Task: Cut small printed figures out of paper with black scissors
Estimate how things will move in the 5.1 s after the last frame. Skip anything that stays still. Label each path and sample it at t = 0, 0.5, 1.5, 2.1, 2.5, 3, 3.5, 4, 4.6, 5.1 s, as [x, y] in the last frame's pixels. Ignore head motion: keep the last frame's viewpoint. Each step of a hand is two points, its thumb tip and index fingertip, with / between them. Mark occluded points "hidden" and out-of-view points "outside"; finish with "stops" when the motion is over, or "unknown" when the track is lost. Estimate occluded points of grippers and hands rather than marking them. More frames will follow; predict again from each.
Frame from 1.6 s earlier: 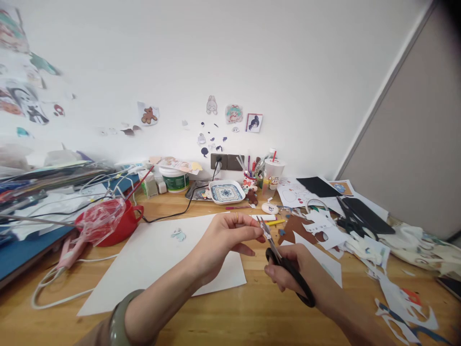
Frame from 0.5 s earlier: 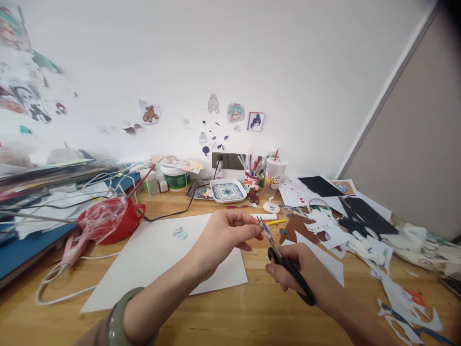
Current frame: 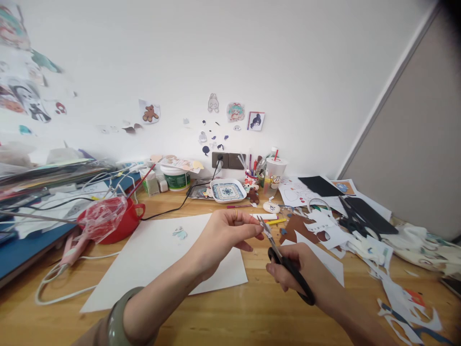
right hand: [269, 266]/[288, 281] [267, 265]/[283, 280] [267, 268]/[285, 280] [266, 268]/[282, 280] [264, 266]/[278, 279] [266, 269]/[279, 280] [266, 269]/[281, 281] [265, 267]/[279, 280] [266, 266]/[280, 280] [267, 268]/[283, 281]

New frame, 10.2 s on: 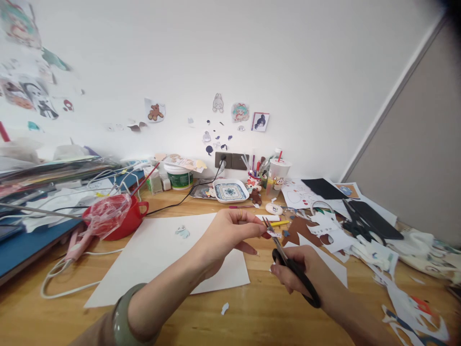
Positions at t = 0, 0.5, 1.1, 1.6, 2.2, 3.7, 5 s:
black-handled scissors: [286, 259] [287, 259] [301, 247] [296, 251] [301, 248] [282, 262] [282, 262]
small printed paper figure: [270, 232] [269, 231] [271, 245] [272, 248] [276, 240] [267, 235] [267, 235]
left hand: [267, 227]/[265, 230] [268, 225]/[265, 229] [271, 240]/[269, 241] [272, 238]/[270, 243] [278, 240]/[275, 244] [269, 236]/[267, 237] [268, 234]/[268, 238]
right hand: [272, 267]/[291, 283] [274, 267]/[292, 283] [279, 246]/[280, 257] [274, 255]/[279, 261] [277, 247]/[280, 253] [263, 268]/[276, 281] [264, 268]/[274, 280]

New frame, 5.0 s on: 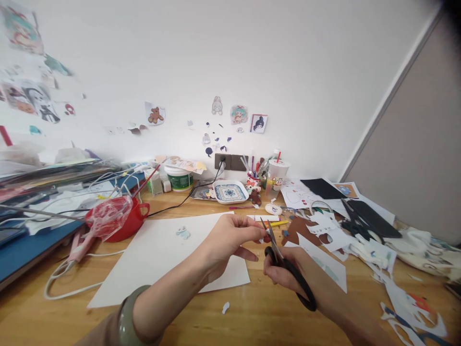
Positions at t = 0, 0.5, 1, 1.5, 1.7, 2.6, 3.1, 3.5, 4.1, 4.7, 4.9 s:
right hand: [263, 267]/[273, 278] [264, 266]/[275, 277] [265, 266]/[283, 280] [265, 266]/[283, 279] [265, 266]/[283, 278] [266, 264]/[282, 280] stops

